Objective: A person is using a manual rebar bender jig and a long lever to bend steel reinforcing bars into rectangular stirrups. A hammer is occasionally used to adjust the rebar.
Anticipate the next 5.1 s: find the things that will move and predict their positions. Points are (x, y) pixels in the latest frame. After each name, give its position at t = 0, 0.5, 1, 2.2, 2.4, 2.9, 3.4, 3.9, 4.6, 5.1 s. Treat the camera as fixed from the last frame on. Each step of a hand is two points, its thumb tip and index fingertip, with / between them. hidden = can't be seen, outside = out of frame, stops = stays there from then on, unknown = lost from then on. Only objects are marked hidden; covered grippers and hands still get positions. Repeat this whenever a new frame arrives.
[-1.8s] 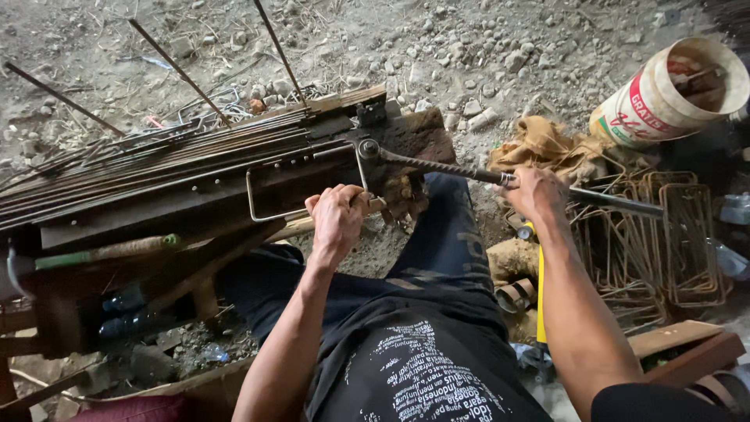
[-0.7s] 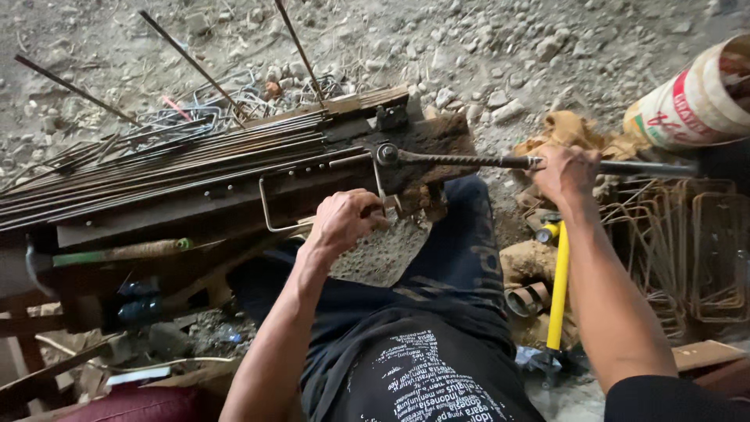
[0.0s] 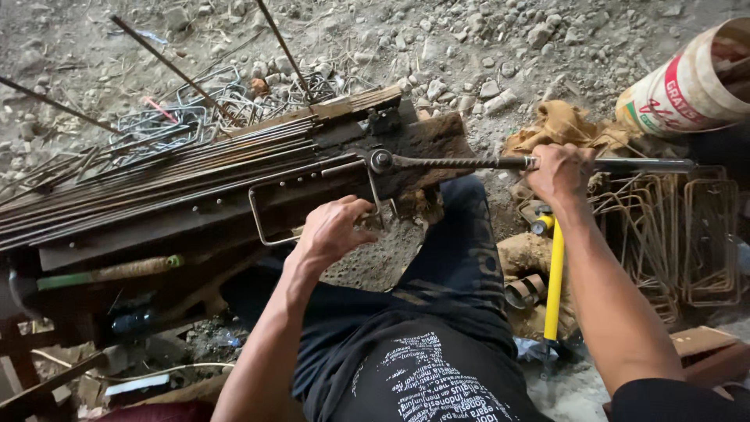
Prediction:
long steel bending lever: (533, 163) (529, 144) (534, 143) (529, 134) (518, 118) (478, 64) (446, 47) (456, 57) (513, 119) (528, 244)
rectangular rebar stirrup: (314, 202) (313, 200) (275, 183) (352, 226) (351, 225) (351, 225) (354, 225) (353, 226) (358, 230) (356, 234)
left hand: (380, 237)/(372, 211) (295, 237)/(284, 183) (229, 194)/(247, 180) (402, 272)/(375, 228) (401, 274)/(378, 229) (403, 271)/(381, 230) (403, 270)/(382, 229) (402, 272)/(383, 230) (407, 273)/(391, 226) (408, 268)/(389, 221)
right hand: (535, 163)/(536, 167) (527, 148)/(528, 153) (541, 151)/(543, 153) (534, 133)/(534, 145) (523, 115)/(529, 129) (489, 62)/(487, 69) (451, 38)/(445, 46) (473, 53)/(457, 48) (515, 122)/(517, 124) (511, 250)/(533, 258)

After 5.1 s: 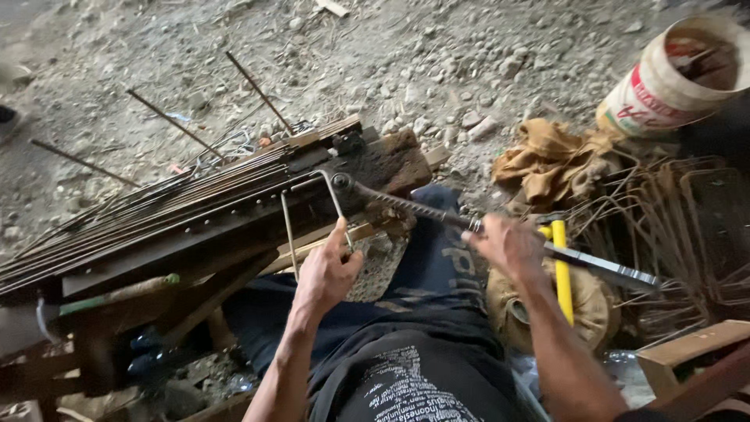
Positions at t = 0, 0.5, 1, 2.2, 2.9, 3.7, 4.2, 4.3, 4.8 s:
long steel bending lever: (480, 226) (490, 189) (490, 186) (490, 170) stops
rectangular rebar stirrup: (316, 229) (319, 225) (299, 184) (280, 282) (290, 286) (22, 175) (99, 196) (111, 199) (96, 207)
left hand: (364, 255)/(348, 218) (367, 254)/(352, 218) (329, 187)/(331, 189) (212, 267)/(214, 257) (215, 288)/(220, 273) (249, 323)/(248, 312) (264, 316)/(262, 308) (264, 315)/(263, 307) (269, 312)/(266, 304)
right hand: (468, 236)/(492, 242) (489, 194)/(499, 201) (495, 188)/(500, 192) (354, 226)/(363, 243) (339, 247)/(347, 256) (83, 143)/(86, 153) (109, 195)/(114, 200) (120, 189)/(122, 191) (90, 230)/(98, 221)

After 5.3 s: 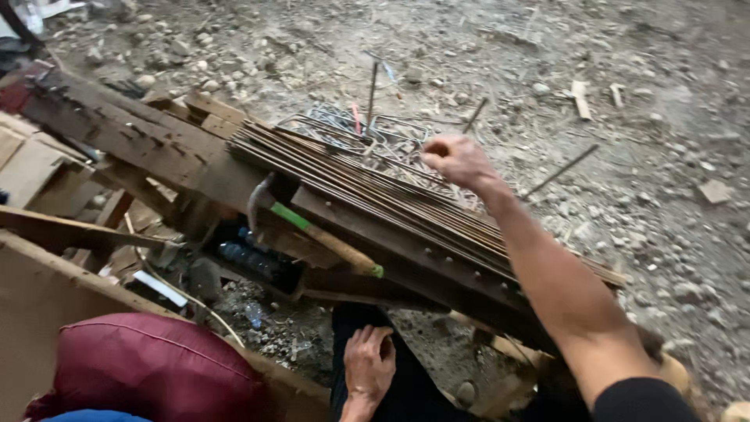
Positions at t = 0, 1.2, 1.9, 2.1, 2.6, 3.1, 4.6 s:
straight steel rod: hidden hidden (405, 201) (404, 205) (420, 218) (608, 224) (484, 248)
left hand: (387, 341)/(392, 333) (388, 335)/(393, 329) (350, 173)/(347, 160) (351, 173)/(347, 165) (355, 183)/(354, 181) (496, 287)/(501, 274) outside/(431, 417)
right hand: (421, 159)/(420, 160) (330, 154)/(341, 130) (450, 223)/(454, 216) (453, 229)/(455, 222) (479, 247)/(480, 244) (593, 368)/(585, 356) (376, 305)/(371, 281)

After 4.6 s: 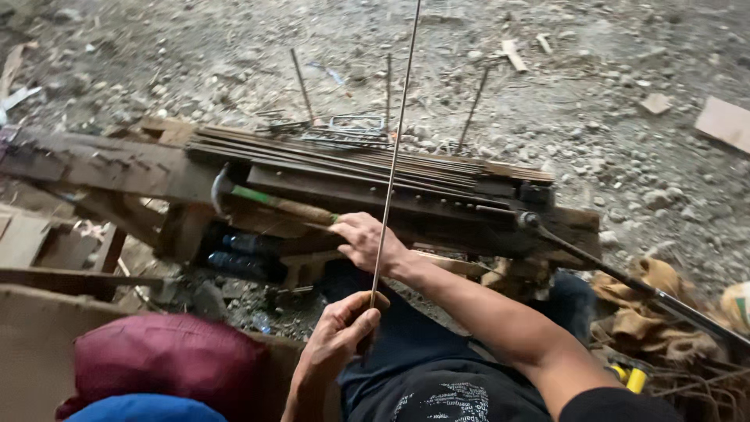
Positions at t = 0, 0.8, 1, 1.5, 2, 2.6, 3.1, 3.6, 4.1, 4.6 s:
long steel bending lever: (642, 287) (642, 287) (642, 287) (642, 287) (632, 188) (519, 116) stops
straight steel rod: (395, 158) (366, 169) (373, 181) (489, 226) (559, 250) (563, 234) (574, 218) (588, 212) (602, 204) (573, 225)
green-handled claw hammer: (281, 204) (291, 212) (381, 260) (629, 346) (709, 353) (627, 286) (644, 277) (610, 272) (614, 283) (613, 279)
left hand: (380, 313)/(390, 308) (348, 338)/(363, 329) (358, 327)/(375, 318) (412, 318)/(425, 327) (455, 314)/(455, 330) (463, 294)/(461, 309) (482, 276)/(483, 288) (496, 270)/(497, 276) (509, 261)/(513, 271) (507, 271)/(508, 283)
right hand: (340, 250)/(331, 230) (346, 238)/(342, 236) (429, 303)/(424, 297) (618, 391)/(607, 417) (652, 372)/(641, 371) (622, 315)/(611, 320) (641, 295)/(625, 318) (607, 297)/(599, 310) (633, 305)/(611, 328) (607, 298)/(608, 327)

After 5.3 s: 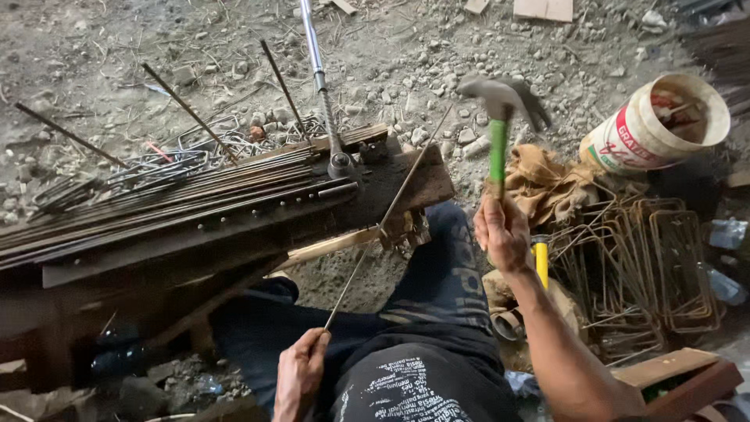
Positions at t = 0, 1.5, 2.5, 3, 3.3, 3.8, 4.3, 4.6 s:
straight steel rod: (387, 217) (431, 147) (417, 154) (400, 196) (391, 219) (385, 229) (399, 207) (404, 180)
green-handled claw hammer: (497, 173) (450, 210) (496, 190) (492, 187) (460, 191) (459, 183) (473, 213) (491, 235)
left hand: (326, 339)/(331, 341) (374, 233)/(378, 230) (392, 243)/(386, 254) (362, 303)/(350, 319) (354, 330)/(347, 341) (348, 348)/(337, 360) (388, 289)/(383, 297) (412, 227)/(408, 238)
right hand: (487, 206)/(482, 224) (459, 224)/(462, 245) (484, 222)/(477, 246) (483, 218)/(476, 236) (464, 209)/(464, 231) (462, 206)/(462, 225) (471, 235)/(468, 251) (488, 260)/(483, 275)

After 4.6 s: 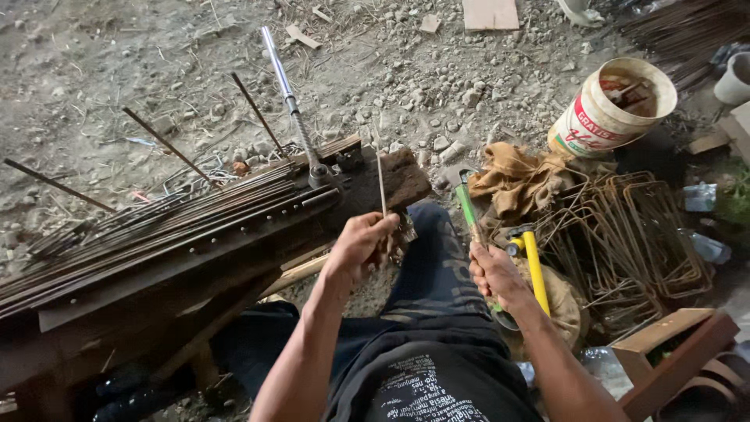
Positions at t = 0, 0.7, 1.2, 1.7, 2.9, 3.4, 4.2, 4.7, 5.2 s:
straight steel rod: (380, 176) (380, 142) (382, 183) (379, 194) (371, 227) (372, 244) (301, 215) (226, 232) (206, 240)
green-handled claw hammer: (471, 218) (459, 187) (421, 176) (404, 183) outside (78, 288) stops
left hand: (395, 219)/(392, 230) (385, 241)/(377, 241) (374, 241)/(369, 245) (371, 263)/(369, 265) (337, 330)/(340, 329) (297, 326)/(298, 326) (155, 313)/(155, 292) (100, 289)/(85, 268) (240, 227)/(235, 219)
right hand: (472, 242)/(470, 257) (467, 218)/(462, 237) (437, 206)/(448, 226) (439, 218)/(437, 224) (150, 323)/(119, 317) (513, 114)/(514, 96) (442, 144)/(442, 143) (367, 175)/(364, 174) (352, 184)/(353, 182)

